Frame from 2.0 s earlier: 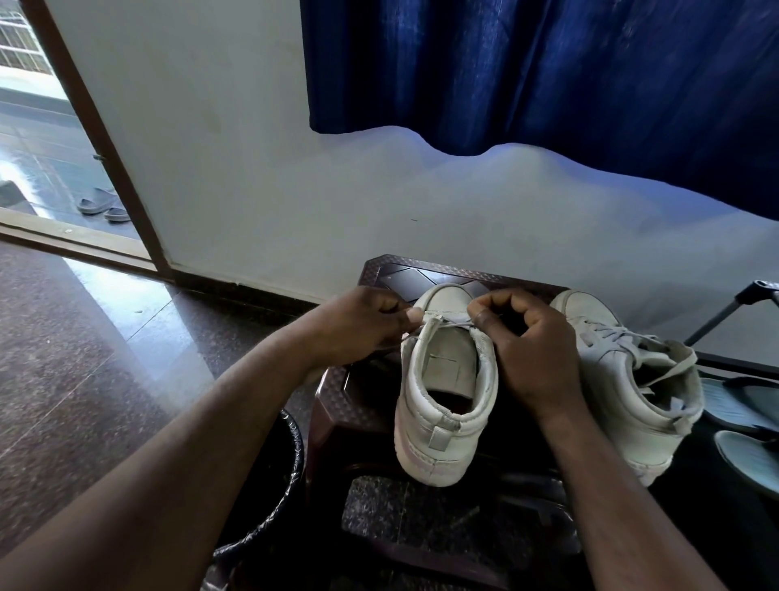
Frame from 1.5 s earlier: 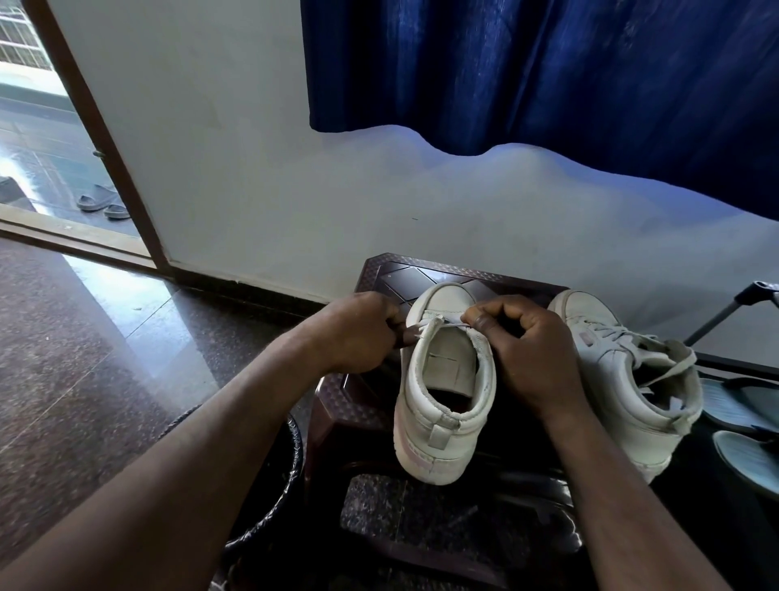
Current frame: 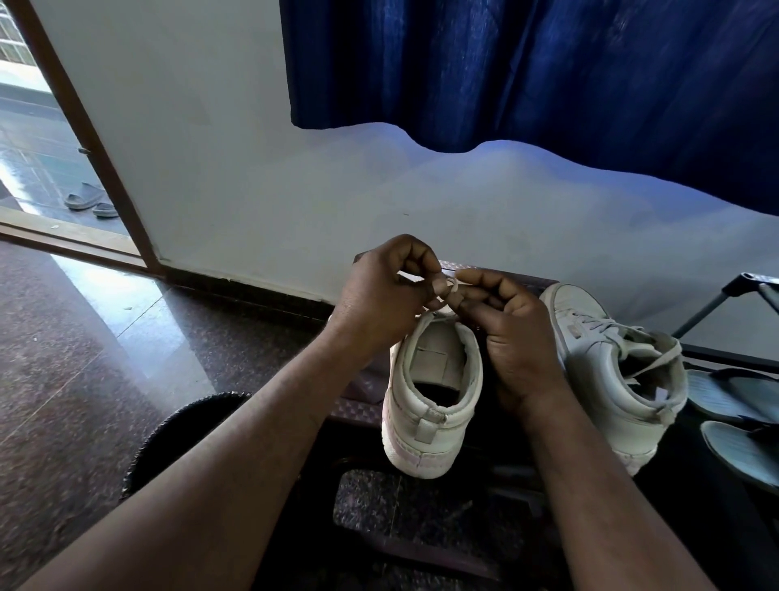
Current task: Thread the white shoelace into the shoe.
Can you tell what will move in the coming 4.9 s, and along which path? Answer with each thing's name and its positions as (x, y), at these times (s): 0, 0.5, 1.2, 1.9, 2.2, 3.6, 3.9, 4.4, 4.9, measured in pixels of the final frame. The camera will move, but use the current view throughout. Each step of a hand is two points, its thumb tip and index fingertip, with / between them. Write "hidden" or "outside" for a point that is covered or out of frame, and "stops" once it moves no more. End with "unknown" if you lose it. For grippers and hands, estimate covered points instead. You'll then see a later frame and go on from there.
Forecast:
white shoelace: (448, 297) (458, 301) (453, 295) (452, 301) (458, 293) (450, 280) (452, 290) (456, 305) (444, 298)
left hand: (439, 287)/(431, 277) (425, 310)/(442, 316) (456, 294)/(442, 317) (456, 297)/(437, 311) (451, 299)/(431, 312) (392, 293)/(410, 275) (398, 307)/(413, 294) (469, 275)/(473, 273) (393, 275)/(401, 252)
right hand: (450, 300)/(455, 279) (479, 297)/(481, 268) (461, 294)/(469, 270) (459, 293)/(461, 283) (487, 276)/(495, 252) (526, 258)/(519, 277) (570, 249)/(558, 256) (483, 277)/(470, 298) (498, 276)/(485, 288)

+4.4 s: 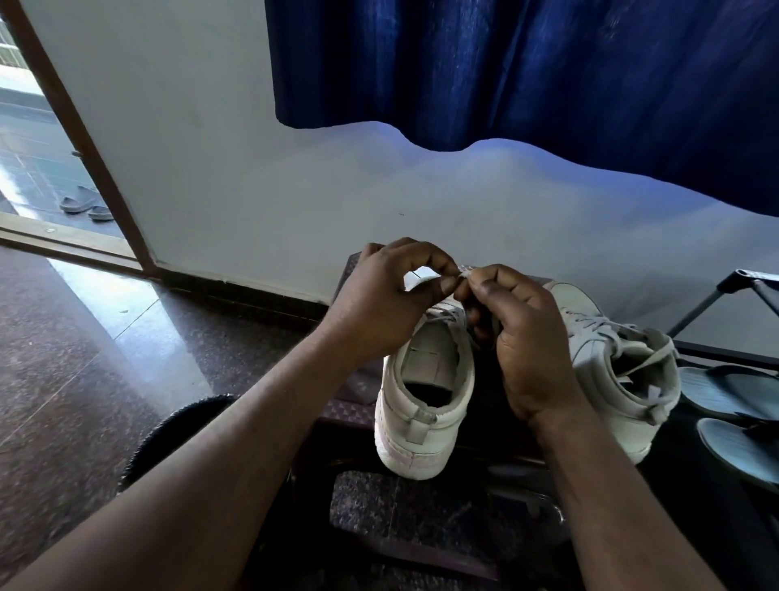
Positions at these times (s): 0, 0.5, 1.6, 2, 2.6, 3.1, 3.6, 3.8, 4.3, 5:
white shoelace: (449, 305) (438, 297) (436, 299) (435, 304) (463, 318) (461, 316) (450, 316) (448, 312) (454, 307) (447, 309)
white sneaker: (425, 380) (425, 380) (425, 380) (425, 380) (437, 380) (429, 377) (414, 371) (407, 369) stops
left hand: (461, 274)/(465, 272) (386, 275)/(395, 252) (416, 295)/(441, 270) (436, 274)/(431, 296) (451, 305)/(437, 322) (449, 310)/(430, 325) (440, 299)/(416, 319) (426, 299)/(412, 322) (428, 304)/(413, 320) (424, 306)/(407, 321)
right hand: (476, 276)/(462, 298) (490, 275)/(477, 287) (453, 291)/(454, 304) (434, 305)/(451, 308) (491, 322)/(482, 344) (484, 319)/(476, 345) (465, 294)/(460, 352) (458, 291)/(427, 313) (520, 286)/(513, 291) (459, 290)/(456, 313)

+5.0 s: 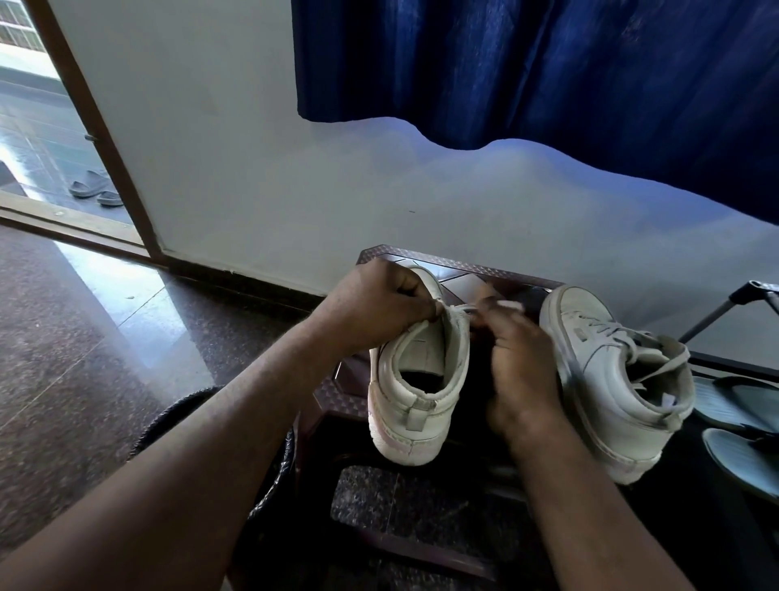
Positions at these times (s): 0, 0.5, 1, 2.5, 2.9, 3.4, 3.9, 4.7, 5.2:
white shoelace: (459, 308) (462, 306) (450, 306) (443, 307) (437, 305) (435, 306) (437, 306) stops
left hand: (436, 304)/(418, 319) (435, 296)/(419, 310) (430, 286)/(426, 292) (404, 270)/(412, 267) (411, 277)/(416, 280) (398, 292)/(404, 270) (402, 277)/(404, 277) (384, 292)/(401, 281) (403, 289)/(403, 278)
right hand: (472, 289)/(468, 313) (485, 280)/(479, 315) (467, 285)/(466, 319) (474, 301)/(473, 324) (449, 301)/(450, 326) (458, 300)/(458, 330) (467, 295)/(468, 321) (489, 291)/(486, 320) (469, 293)/(465, 315)

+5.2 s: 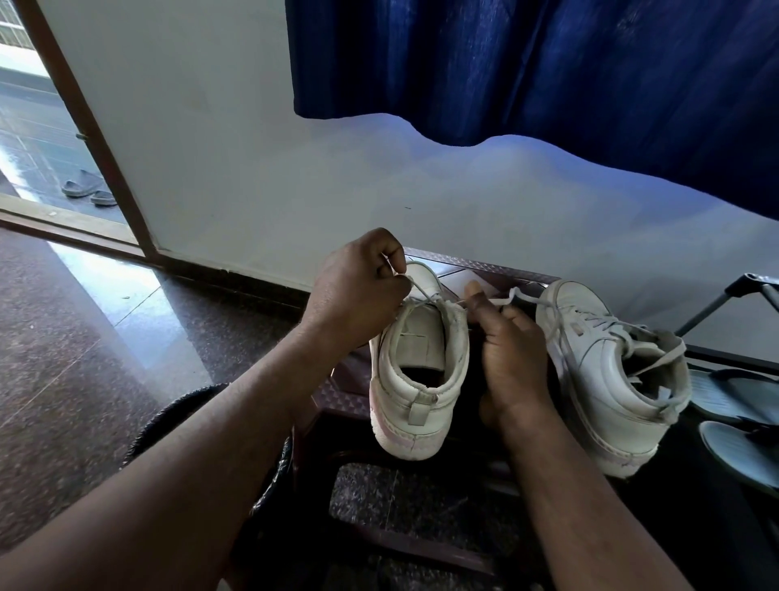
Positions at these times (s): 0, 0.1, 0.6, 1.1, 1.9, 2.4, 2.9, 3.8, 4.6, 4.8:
white shoelace: (439, 301) (439, 301) (442, 302) (439, 302) (435, 302) (436, 303) (435, 302) (434, 302) (459, 302) (464, 296)
left hand: (399, 285)/(399, 274) (400, 285)/(400, 274) (415, 292)/(410, 297) (417, 282)/(397, 296) (404, 296)/(391, 314) (391, 301)/(391, 317) (399, 304)/(394, 310) (386, 295)/(387, 282) (362, 273)/(379, 266) (451, 260)/(453, 266)
right hand: (466, 288)/(461, 311) (456, 291)/(456, 312) (475, 289)/(468, 300) (476, 273)/(453, 287) (467, 281)/(447, 303) (467, 293)/(458, 299) (488, 275)/(472, 299) (469, 307)/(474, 303) (528, 267)/(533, 277) (505, 260)/(497, 261)

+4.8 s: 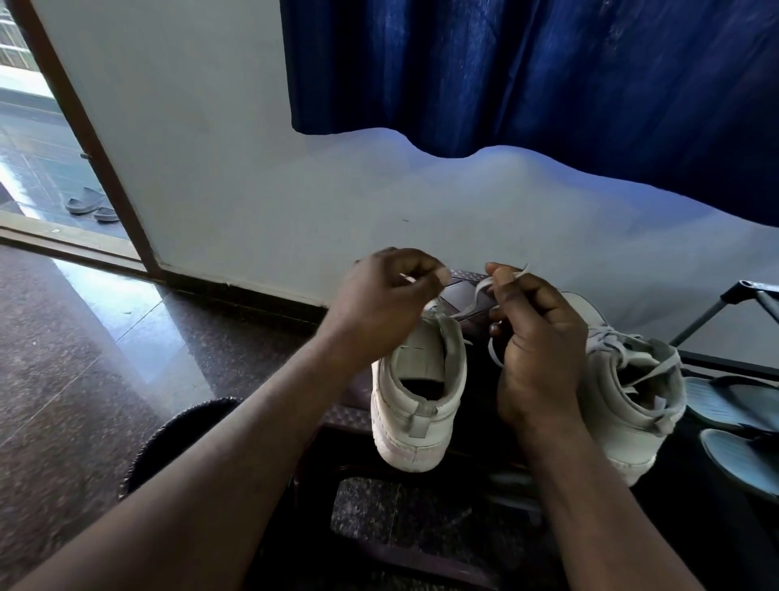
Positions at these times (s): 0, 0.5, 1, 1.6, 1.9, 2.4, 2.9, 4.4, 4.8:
white shoelace: (460, 310) (479, 289) (481, 297) (478, 291) (484, 285) (462, 285) (472, 283) (477, 292) (412, 316)
left hand: (447, 275)/(449, 280) (463, 291)/(455, 298) (482, 289)/(473, 303) (426, 296)/(412, 304) (479, 286)/(475, 283) (455, 250)/(458, 224) (477, 291)/(469, 312) (433, 297)/(407, 301) (398, 319)/(380, 328)
right hand: (500, 275)/(492, 276) (540, 278)/(530, 265) (499, 282)/(482, 273) (522, 278)/(514, 261) (505, 287)/(490, 269) (460, 295)/(447, 288) (481, 283)/(454, 278) (579, 263)/(571, 247) (434, 307)/(432, 307)

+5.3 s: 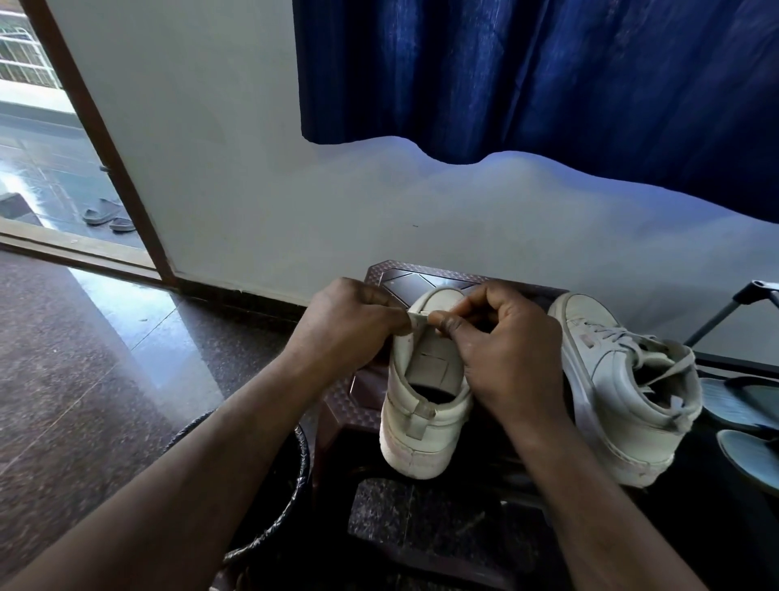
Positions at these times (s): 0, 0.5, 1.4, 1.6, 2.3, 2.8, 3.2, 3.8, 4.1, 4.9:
white shoelace: (422, 317) (427, 323) (434, 324) (440, 321) (455, 316) (465, 308) (468, 312) (461, 319) (445, 319) (437, 326)
left hand: (413, 323)/(413, 326) (425, 322)/(418, 326) (373, 312)/(353, 330) (364, 315)/(350, 322) (379, 324)/(373, 331) (374, 334)/(369, 343) (400, 332)/(415, 331) (393, 334)/(409, 337) (375, 347)/(365, 354) (383, 350)/(367, 360)
right hand: (433, 309)/(456, 313) (432, 327)/(434, 326) (444, 328)/(442, 312) (468, 311)/(471, 301) (493, 298)/(497, 284) (520, 288)/(525, 271) (524, 282)/(533, 263) (502, 289)/(504, 276) (482, 303)/(485, 287) (471, 317)/(471, 300)

